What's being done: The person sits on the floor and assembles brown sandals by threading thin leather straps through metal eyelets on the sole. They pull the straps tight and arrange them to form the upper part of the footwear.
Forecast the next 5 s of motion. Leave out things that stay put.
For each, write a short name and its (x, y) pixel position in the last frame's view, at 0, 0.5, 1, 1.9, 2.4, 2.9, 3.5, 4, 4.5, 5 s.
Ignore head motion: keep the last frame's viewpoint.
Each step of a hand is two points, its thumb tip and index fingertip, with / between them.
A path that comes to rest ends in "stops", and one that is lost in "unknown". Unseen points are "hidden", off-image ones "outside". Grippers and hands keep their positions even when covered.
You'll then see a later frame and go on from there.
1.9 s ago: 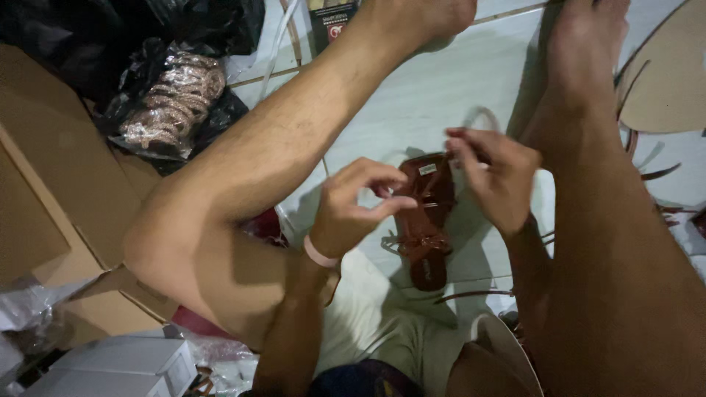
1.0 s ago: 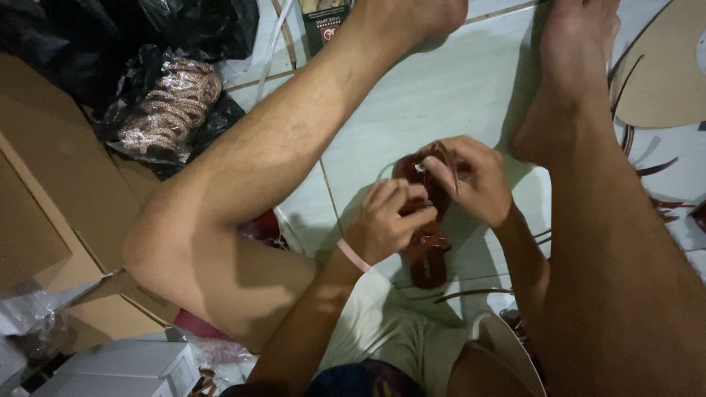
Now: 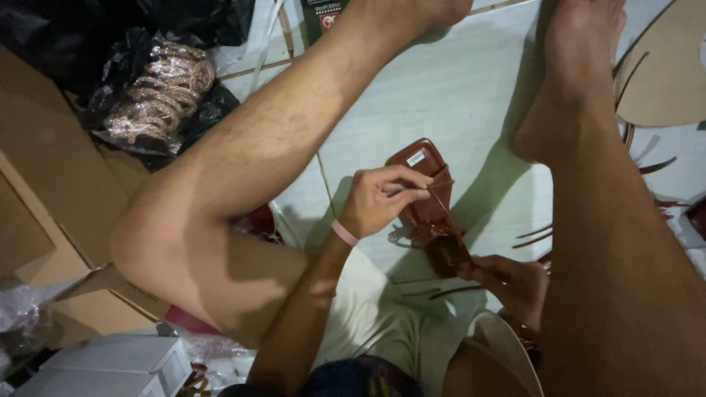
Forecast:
brown strappy sandal: (431, 207) (438, 212) (433, 203) (436, 206) (439, 211) (434, 209) (430, 215) (424, 213) (420, 215) (418, 215)
thin brown leather strap: (452, 228) (464, 211) (447, 207) (436, 197) (445, 192) (466, 221) (470, 209) (456, 220) (463, 215) (465, 220)
left hand: (424, 192)/(426, 182) (424, 194)/(425, 188) (422, 191)/(425, 187) (421, 186)/(423, 181) (421, 188)/(422, 185) (417, 184)/(418, 183) (410, 186)/(412, 183) (405, 183)/(406, 182) (416, 213)/(408, 176) (419, 199)/(425, 183)
right hand: (475, 270)/(469, 259) (468, 259)/(477, 246) (429, 223)/(418, 213) (420, 227)/(449, 173) (468, 194)/(473, 195) (512, 248)/(507, 257) (459, 202)/(447, 189) (462, 221)/(449, 213) (462, 210)/(447, 204) (460, 212)/(443, 213)

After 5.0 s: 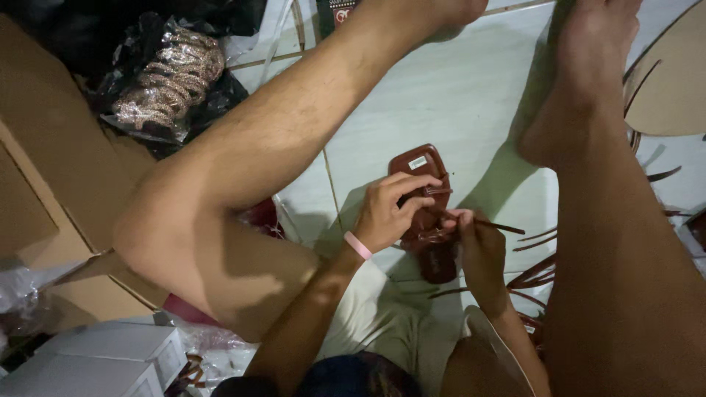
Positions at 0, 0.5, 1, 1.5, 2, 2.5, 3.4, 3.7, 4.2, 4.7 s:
thin brown leather strap: (472, 221) (463, 223) (475, 223) (476, 223) (472, 217) (443, 207) hidden hidden hidden hidden
left hand: (426, 198)/(434, 181) (431, 197)/(439, 178) (426, 194)/(437, 176) (427, 193)/(436, 174) (429, 199)/(438, 167) (427, 194)/(431, 182) (424, 193)/(430, 178) (424, 195)/(432, 177) (428, 196)/(434, 179) (420, 189)/(434, 168)
right hand: (467, 212)/(449, 213) (450, 227)/(445, 185) (447, 200)/(446, 179) (447, 193)/(445, 178) (462, 214)/(456, 191) (449, 221)/(444, 216) (470, 205)/(462, 186) (457, 213)/(455, 190) (454, 197)/(443, 181) (429, 199)/(434, 179)

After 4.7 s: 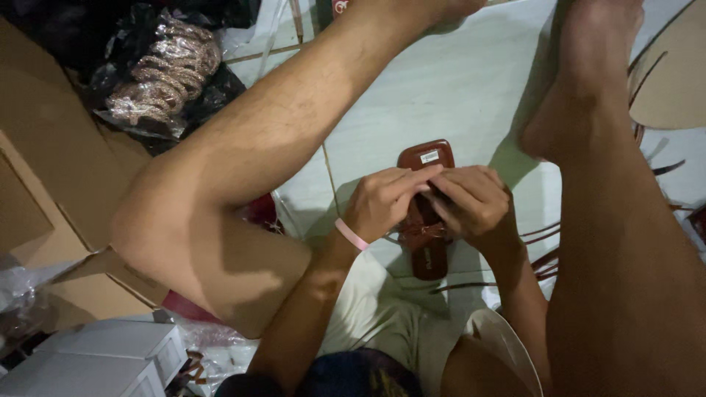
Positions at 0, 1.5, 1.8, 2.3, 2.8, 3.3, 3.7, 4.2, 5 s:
left hand: (423, 185)/(438, 164) (419, 194)/(426, 189) (423, 192)/(425, 185) (422, 181)/(429, 181) (414, 190)/(429, 182) (424, 187)/(426, 181) (421, 187)/(426, 182) (425, 199)/(425, 178) (414, 201)/(442, 180)
right hand: (433, 195)/(438, 175) (443, 184)/(448, 169) (441, 184)/(445, 172) (441, 184)/(441, 171) (448, 190)/(447, 166) (445, 190)/(448, 163) (441, 186)/(446, 167) (450, 191)/(449, 168) (440, 192)/(438, 172)

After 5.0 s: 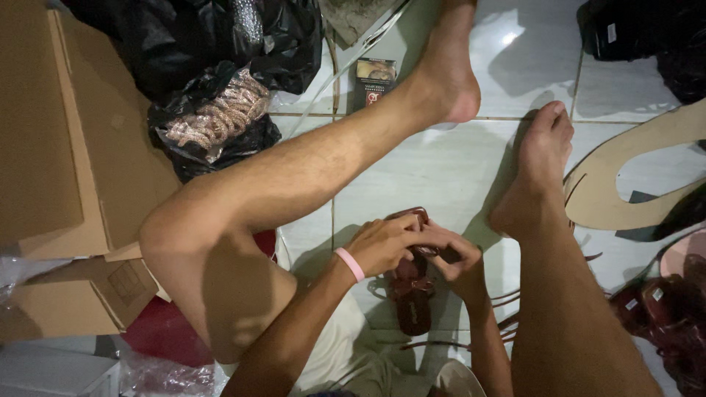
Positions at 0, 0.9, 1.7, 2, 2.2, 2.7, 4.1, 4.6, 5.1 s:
brown strappy sandal: (410, 272) (398, 279) (403, 272) (404, 271) (404, 270) (407, 267) (411, 277) stops
left hand: (406, 255)/(432, 240) (406, 260)/(425, 253) (408, 255)/(411, 225) (412, 253)/(417, 226) (411, 250)/(416, 230) (402, 252)/(408, 215) (407, 244)/(405, 244) stops
right hand: (425, 252)/(426, 235) (429, 251)/(427, 250) (430, 255)/(432, 246) (433, 249)/(429, 239) (430, 247)/(425, 235) (417, 255)/(421, 230) (409, 251)/(416, 237) (408, 259)/(421, 248) (413, 260)/(420, 241)

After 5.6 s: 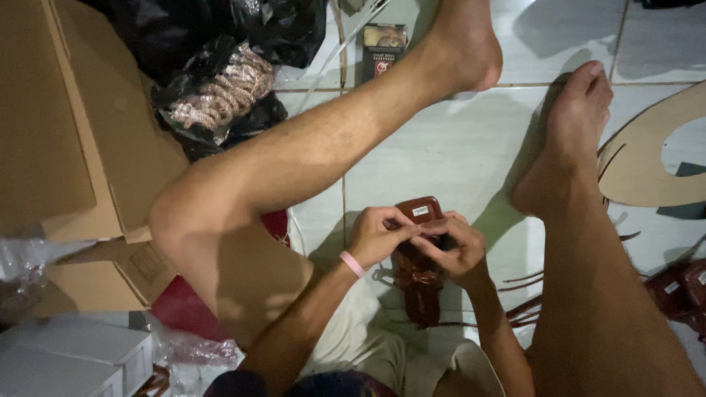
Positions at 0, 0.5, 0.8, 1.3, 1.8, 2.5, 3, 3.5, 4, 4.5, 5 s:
left hand: (418, 229)/(414, 228) (416, 229)/(408, 229) (421, 241)/(417, 234) (419, 227)/(413, 230) (422, 229)/(413, 229) (421, 239)/(426, 234) (421, 246)/(429, 222) (426, 237)/(426, 223) (432, 240)/(432, 229) stops
right hand: (416, 242)/(424, 231) (416, 243)/(422, 231) (412, 249)/(423, 228) (416, 240)/(423, 229) (418, 246)/(425, 232) (442, 247)/(434, 238) (457, 256)/(448, 239) (446, 240)/(437, 227) (444, 234)/(441, 228) (445, 235)/(443, 229) (447, 242)/(452, 236)

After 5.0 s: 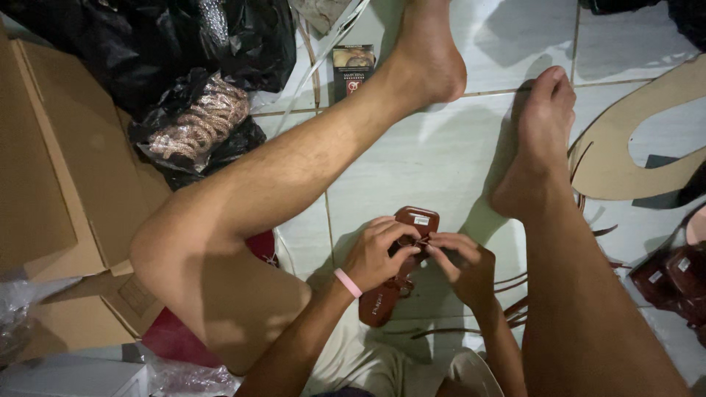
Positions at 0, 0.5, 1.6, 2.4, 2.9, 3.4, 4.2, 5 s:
brown strappy sandal: (396, 267) (402, 269) (406, 226) (474, 169) (476, 207) (459, 235) (431, 243) (441, 242)
left hand: (416, 248)/(413, 237) (418, 254)/(417, 218) (400, 215)/(398, 204) (471, 156)/(476, 143) (498, 149)/(510, 137) (468, 196)/(488, 187) (448, 216)/(450, 195) (452, 194)/(451, 190)
right hand: (431, 248)/(435, 241) (443, 248)/(441, 232) (487, 124)/(504, 106) (520, 196)/(502, 188) (514, 175)/(515, 159) (503, 192)/(512, 169) (459, 200)/(461, 189) (466, 211)/(471, 196)

